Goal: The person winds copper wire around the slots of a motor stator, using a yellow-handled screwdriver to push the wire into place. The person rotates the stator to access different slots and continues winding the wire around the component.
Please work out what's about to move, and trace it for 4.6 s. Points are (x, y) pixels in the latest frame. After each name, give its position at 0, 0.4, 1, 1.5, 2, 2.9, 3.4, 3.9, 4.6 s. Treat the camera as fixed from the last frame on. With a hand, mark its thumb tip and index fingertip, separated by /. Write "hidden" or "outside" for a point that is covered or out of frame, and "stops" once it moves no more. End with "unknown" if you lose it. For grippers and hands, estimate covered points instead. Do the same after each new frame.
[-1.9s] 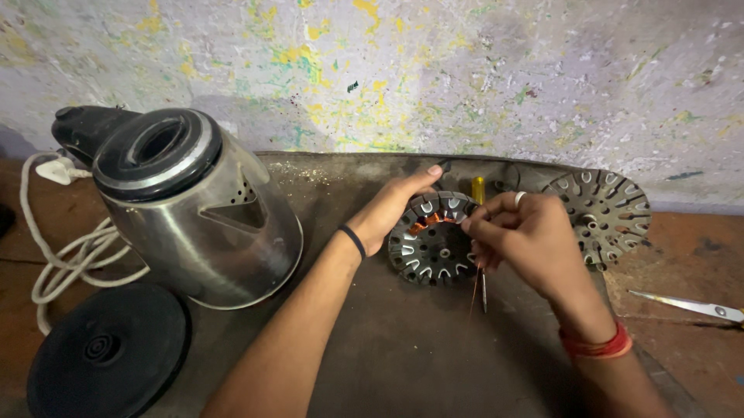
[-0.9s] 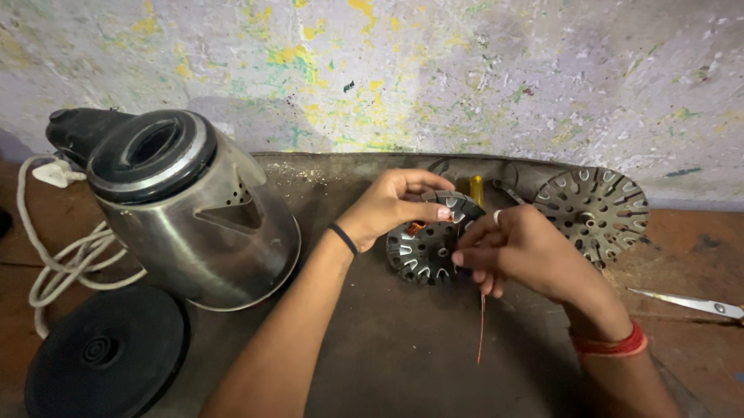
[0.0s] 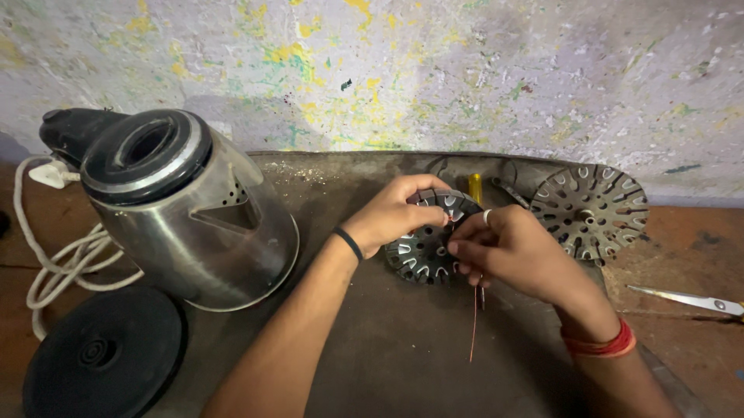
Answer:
dark motor stator with copper windings: (432, 239) (432, 240) (433, 239) (437, 239) (449, 235) (434, 238) stops
yellow-handled screwdriver: (477, 200) (477, 200) (477, 200) (477, 200) (477, 200) (477, 200) (483, 213) (526, 129) (563, 186)
thin copper wire strand: (474, 311) (471, 302) (488, 341) (472, 370) (430, 350) (410, 396) stops
right hand: (454, 248)/(452, 252) (449, 243)/(454, 253) (448, 279)/(449, 284) (443, 291)/(435, 296) (410, 279)/(418, 285) (512, 208)/(533, 240) (496, 229)/(494, 237) (543, 194)/(520, 184) (488, 204)/(493, 189)

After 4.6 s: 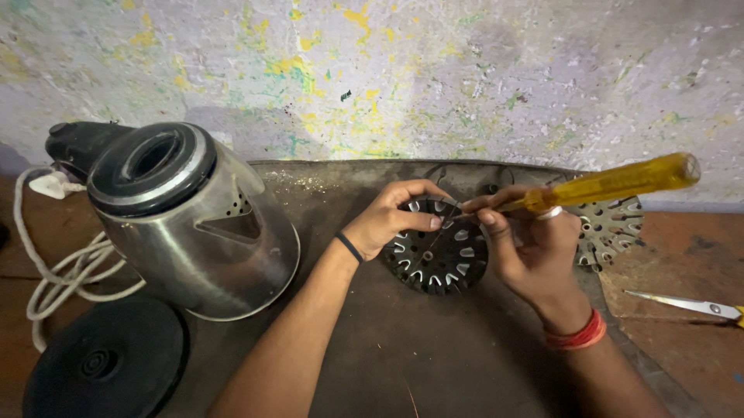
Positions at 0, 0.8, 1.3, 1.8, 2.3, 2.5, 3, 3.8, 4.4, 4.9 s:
yellow-handled screwdriver: (558, 195) (549, 259) (532, 289) (535, 265) (572, 246) (574, 250) (567, 263) (580, 266) (571, 259) (560, 267)
left hand: (437, 224)/(450, 207) (444, 228)/(451, 209) (446, 232)/(452, 213) (440, 217)/(452, 214) (440, 213)/(440, 209) (443, 209)/(440, 210) (447, 210)/(444, 209) (430, 223)/(426, 205) (436, 229)/(429, 207) (433, 231)/(428, 209)
right hand: (487, 209)/(492, 195) (477, 231)/(492, 233) (469, 239)/(473, 236) (473, 224)/(477, 215) (485, 233)/(479, 235) (484, 229)/(479, 228) (473, 232)/(472, 231) (484, 246)/(483, 237) (473, 239)/(471, 232) (464, 244)/(467, 241)

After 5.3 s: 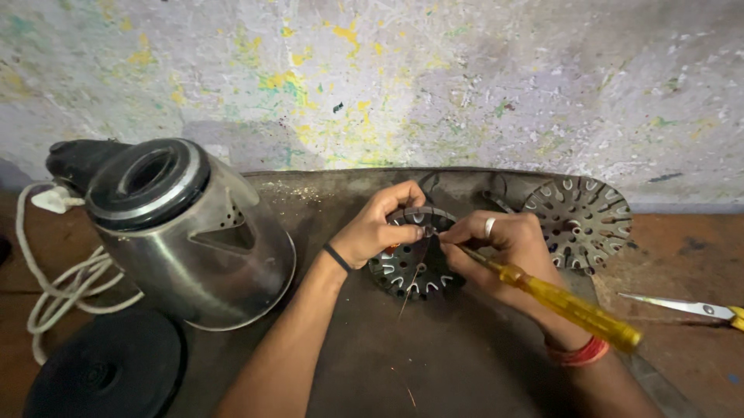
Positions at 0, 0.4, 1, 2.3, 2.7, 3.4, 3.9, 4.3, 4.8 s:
yellow-handled screwdriver: (527, 282) (512, 291) (490, 200) (462, 216) stops
thin copper wire strand: (405, 302) (405, 302) (405, 302) hidden hidden (462, 207) (464, 279) (464, 286) (465, 291)
left hand: (421, 236)/(415, 215) (421, 236)/(415, 216) (420, 216)/(424, 213) (432, 248)/(438, 215) (430, 249)/(442, 208) (423, 212)/(441, 202) (435, 231)/(445, 201) (436, 228)/(445, 200) (430, 226)/(444, 206)
right hand: (449, 248)/(448, 240) (444, 250)/(444, 243) (488, 219)/(502, 220) outside (511, 203)/(508, 188) (489, 198)/(492, 219) (461, 215)/(460, 220) (461, 213)/(459, 219) (461, 216)/(462, 226)

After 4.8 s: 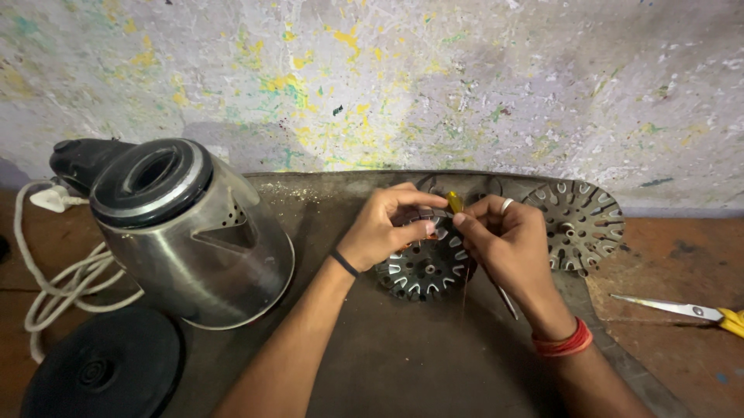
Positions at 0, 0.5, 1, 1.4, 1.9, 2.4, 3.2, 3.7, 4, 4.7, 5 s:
thin copper wire strand: (465, 290) (478, 302) (491, 314) (487, 329) (481, 341) (481, 336) (487, 332) (503, 331) (443, 265) (446, 288) (443, 297)
left hand: (430, 226)/(444, 207) (400, 216)/(441, 193) (397, 220)/(441, 196) (402, 208)/(438, 206) (402, 210)/(412, 205) (418, 203)/(425, 208) (424, 208)/(428, 215) (431, 219)/(442, 210) (429, 225)/(441, 212) (433, 227)/(443, 216) (439, 230)/(442, 216)
right hand: (460, 216)/(461, 226) (459, 237)/(461, 248) (459, 258)/(463, 270) (451, 281)/(464, 290) (423, 253)/(426, 241) (436, 248)/(441, 247) (446, 276)/(442, 257) (456, 279)/(457, 272) (457, 301)/(455, 302) (454, 361)/(453, 354) (438, 329)/(450, 324)

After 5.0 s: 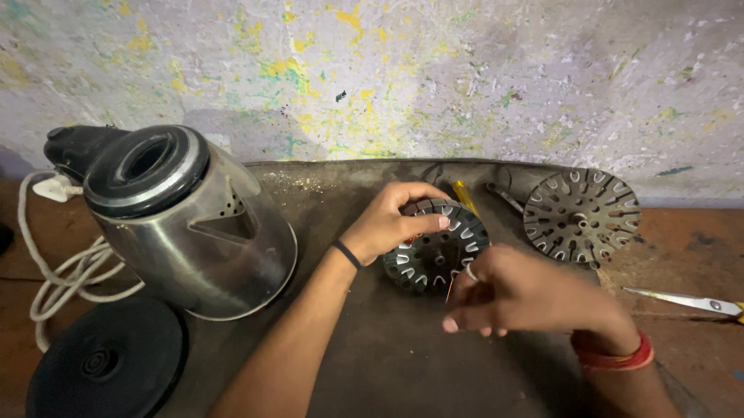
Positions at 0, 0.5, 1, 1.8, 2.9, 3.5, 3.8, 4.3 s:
thin copper wire strand: (450, 290) (449, 243) (466, 328) (447, 256) hidden (472, 282) (475, 273) hidden
left hand: (446, 222)/(450, 207) (443, 231)/(448, 209) (438, 231)/(448, 207) (444, 235)/(449, 212) (444, 244)/(446, 210) (428, 203)/(459, 190) (428, 220)/(458, 189) (419, 217)/(451, 195)
right hand: (444, 324)/(457, 319) (449, 258)/(453, 264) (454, 274)/(449, 271) (465, 308)/(442, 304) (467, 255)/(455, 252) (472, 198)/(473, 200) (471, 201)/(468, 199) (467, 211)/(466, 193)

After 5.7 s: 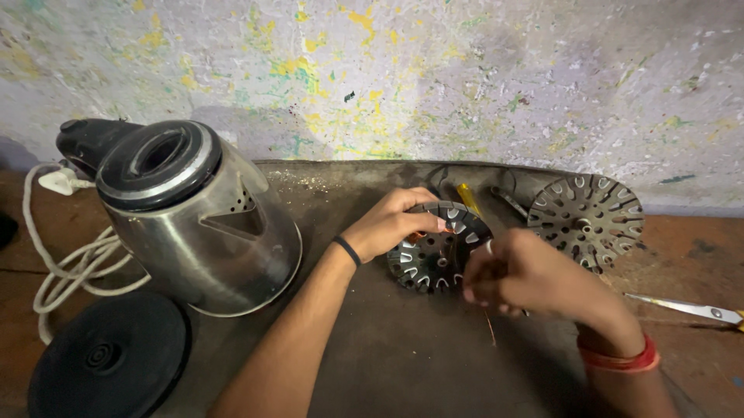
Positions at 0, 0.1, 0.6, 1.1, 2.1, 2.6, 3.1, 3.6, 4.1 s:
yellow-handled screwdriver: (474, 209) (474, 209) (474, 209) (474, 209) (474, 209) (474, 209) (490, 243) (557, 169) (501, 186)
thin copper wire strand: (491, 329) (493, 338) (457, 273) (453, 285) (429, 301) (423, 313) (417, 326) stops
left hand: (441, 224)/(444, 221) (440, 225)/(445, 221) (439, 224)/(451, 207) (442, 228)/(450, 208) (450, 236)/(457, 215) (444, 219)/(458, 207) (433, 199)/(436, 212) (437, 199)/(430, 222) (438, 201)/(433, 220)
right hand: (472, 292)/(466, 293) (469, 307)/(464, 306) (478, 361)/(470, 349) (474, 414)/(466, 404) outside (510, 235)/(533, 253) (508, 258)/(511, 260) (536, 185)/(528, 184) (487, 189)/(477, 196)

